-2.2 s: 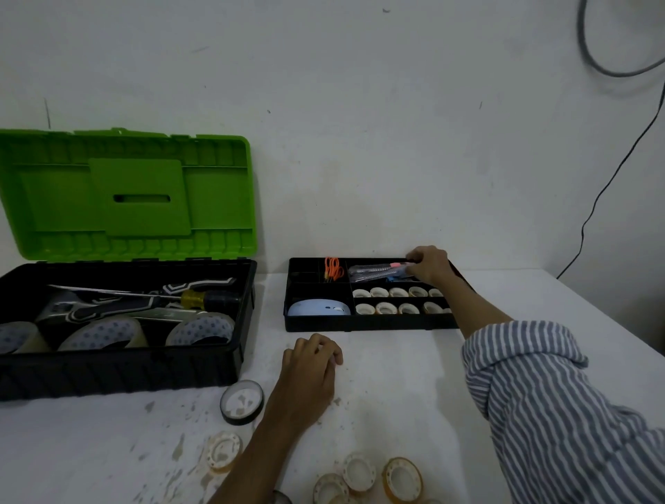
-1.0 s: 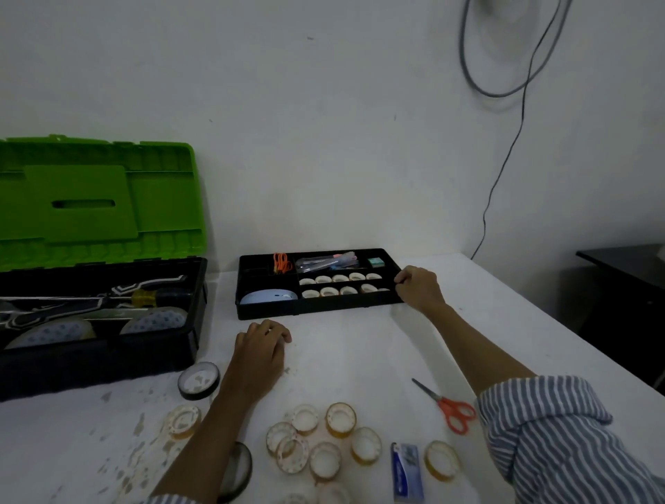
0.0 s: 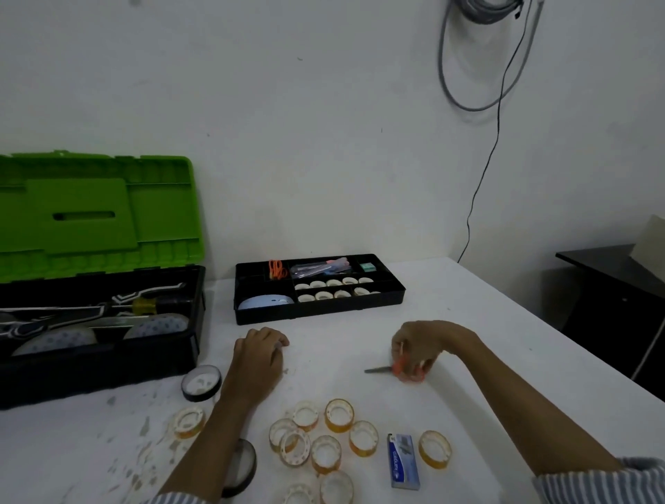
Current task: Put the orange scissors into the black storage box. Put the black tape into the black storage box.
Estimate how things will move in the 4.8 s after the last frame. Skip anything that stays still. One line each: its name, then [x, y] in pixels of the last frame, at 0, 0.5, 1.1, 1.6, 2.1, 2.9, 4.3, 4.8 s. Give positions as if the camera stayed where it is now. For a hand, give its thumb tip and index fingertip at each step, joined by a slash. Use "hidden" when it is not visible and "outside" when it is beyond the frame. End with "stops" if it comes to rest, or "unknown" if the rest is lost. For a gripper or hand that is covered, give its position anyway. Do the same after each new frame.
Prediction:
orange scissors: [400, 369] [304, 246] [275, 269] stops
black tape roll: [202, 382] [202, 382] [202, 382] [202, 382] [202, 382] [202, 382] hidden [255, 292]
left hand: [274, 347]/[287, 347] [273, 342]/[286, 345] [275, 341]/[284, 340] [276, 339]/[285, 340] [275, 338]/[284, 340] [275, 340]/[283, 340] [217, 385]/[226, 384] [243, 295]/[252, 292]
right hand: [405, 374]/[400, 368] [302, 244]/[304, 242] [272, 258]/[284, 260] [282, 266]/[286, 266] [278, 264]/[283, 260] [279, 259]/[282, 262] [358, 336]/[359, 337] [354, 332]/[358, 334]

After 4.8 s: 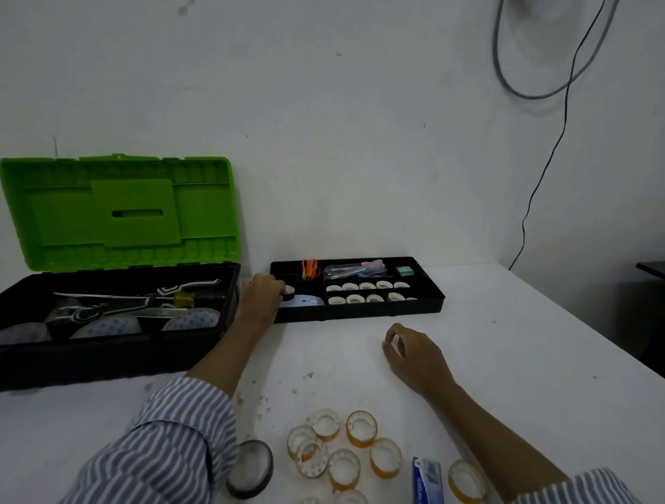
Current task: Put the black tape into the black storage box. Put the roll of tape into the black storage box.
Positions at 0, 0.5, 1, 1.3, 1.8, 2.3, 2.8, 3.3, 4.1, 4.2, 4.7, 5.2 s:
pale clear tape roll: [325, 424] [325, 424] [325, 424] [325, 424] [313, 308] [282, 289] hidden hidden hidden hidden hidden hidden
amber tape roll: [362, 428] [362, 428] [362, 428] [362, 428] [362, 428] [362, 428] [362, 428] [362, 428] [340, 321] [329, 299] [312, 288] [313, 289]
left hand: [274, 294]/[283, 291] [266, 302]/[276, 299] [296, 342]/[300, 340] [291, 350]/[301, 340] [289, 340]/[298, 334] [289, 341]/[297, 333] [290, 342]/[298, 334] [289, 346]/[297, 341] [292, 339]/[295, 339] [292, 344]/[295, 348] [291, 341]/[296, 337] [294, 338]/[297, 333]
right hand: [385, 339]/[389, 342] [386, 338]/[389, 341] [384, 346]/[383, 351] [319, 403]/[313, 393] [316, 303]/[314, 300] [282, 278]/[291, 281] [279, 272]/[284, 287] [343, 366]/[340, 370] [343, 318]/[345, 315] [332, 295]/[337, 293] [317, 280]/[316, 281] [320, 284]/[321, 280]

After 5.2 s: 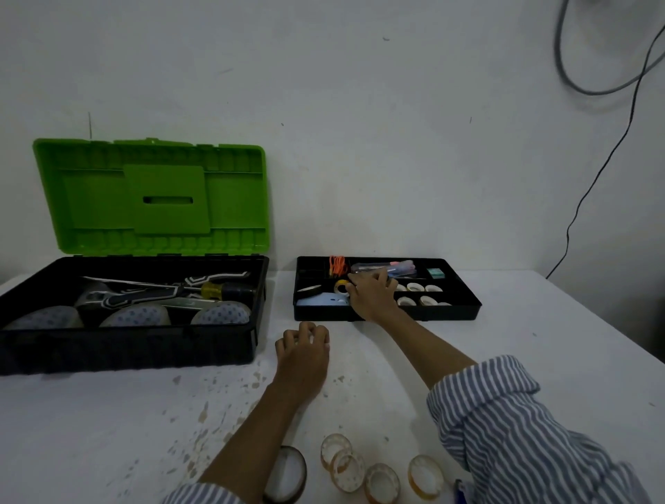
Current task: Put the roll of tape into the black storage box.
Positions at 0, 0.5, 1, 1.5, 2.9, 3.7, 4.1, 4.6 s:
yellowish clear tape roll: hidden hidden [263, 414] [266, 417] [416, 277] hidden hidden hidden
left hand: [324, 338]/[325, 333] [323, 338]/[324, 333] [316, 358]/[325, 354] [277, 422]/[276, 393] [414, 281]/[410, 280] [444, 286]/[449, 290] [442, 284]/[457, 270] [439, 279]/[457, 275]
right hand: [350, 283]/[350, 279] [349, 284]/[355, 287] [369, 309]/[371, 310] [390, 352]/[391, 354] [438, 344]/[430, 349] [487, 340]/[483, 344] stops

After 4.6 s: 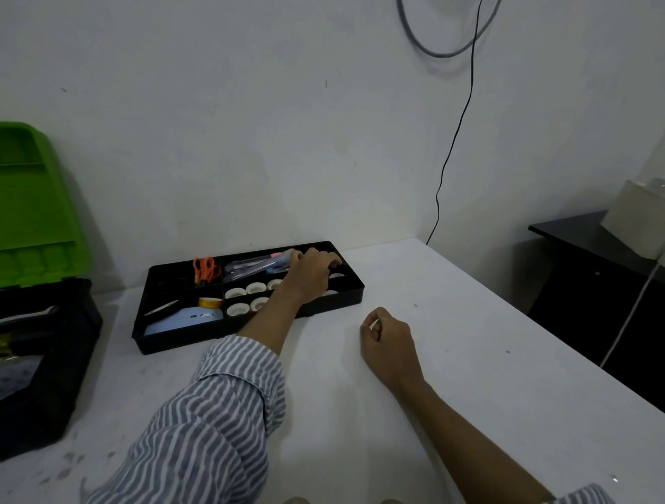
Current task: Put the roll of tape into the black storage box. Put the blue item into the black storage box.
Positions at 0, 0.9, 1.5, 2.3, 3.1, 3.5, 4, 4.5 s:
yellowish clear tape roll: hidden outside [346, 347] [337, 270] stops
small blue box: outside outside outside outside outside outside outside [349, 287]
left hand: [320, 267]/[339, 258] [270, 358]/[284, 353] [256, 347]/[268, 342] [258, 345]/[269, 341] [252, 356]/[268, 345] [244, 373]/[259, 354] [242, 376]/[258, 358] [241, 367]/[258, 358]
right hand: [368, 325]/[368, 329] outside/[382, 494] [356, 342]/[353, 343] [341, 255]/[351, 254] [324, 332]/[333, 342] [327, 423]/[328, 421] outside [336, 291]/[353, 285]

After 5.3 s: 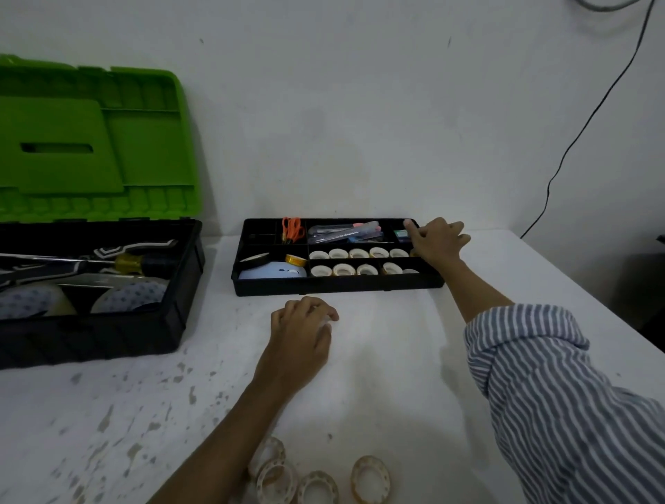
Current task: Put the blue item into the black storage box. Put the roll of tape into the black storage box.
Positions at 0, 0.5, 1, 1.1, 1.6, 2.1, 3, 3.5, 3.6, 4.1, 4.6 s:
yellowish clear tape roll: [370, 479] [370, 479] [370, 479] [370, 479] [370, 479] [370, 479] [414, 226] [401, 230] stops
left hand: [324, 322]/[337, 319] [324, 323]/[337, 318] [325, 323]/[336, 318] [325, 324]/[336, 318] [325, 323]/[337, 319] [323, 331]/[336, 320] [322, 325]/[338, 316] [322, 324]/[337, 313] [322, 324]/[337, 314] [320, 324]/[336, 313] [294, 341]/[310, 327]
right hand: [406, 221]/[417, 240] [408, 222]/[424, 217] [409, 219]/[432, 214] [411, 219]/[430, 219] [419, 222]/[418, 234] [373, 421]/[368, 416] [427, 223]/[423, 222] [418, 211]/[416, 221] [419, 211]/[416, 224] [417, 253]/[417, 259] [335, 422]/[339, 419]

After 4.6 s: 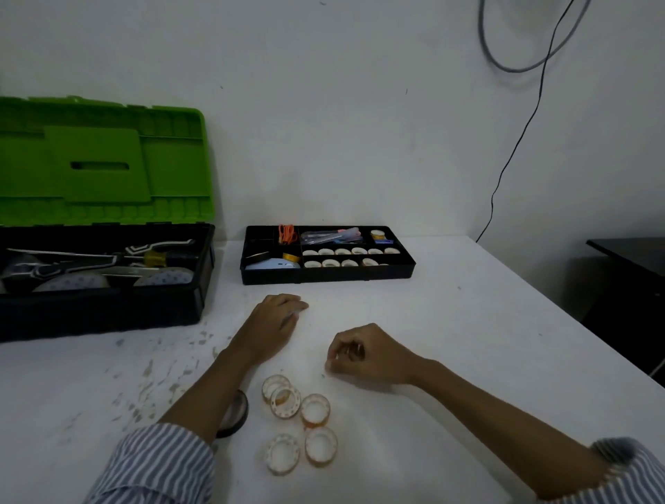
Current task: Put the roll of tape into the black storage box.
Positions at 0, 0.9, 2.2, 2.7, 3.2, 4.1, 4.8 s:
yellowish clear tape roll: [315, 410] [400, 231] [382, 225] [381, 232] [385, 225] [384, 227] [376, 231]
left hand: [293, 313]/[305, 305] [291, 294]/[301, 301] stops
right hand: [326, 364]/[329, 364] [404, 228]/[405, 231] [378, 225]/[380, 226] [384, 232]/[381, 232] [385, 226]/[386, 230] [396, 230]/[387, 228] [376, 237]/[389, 237]

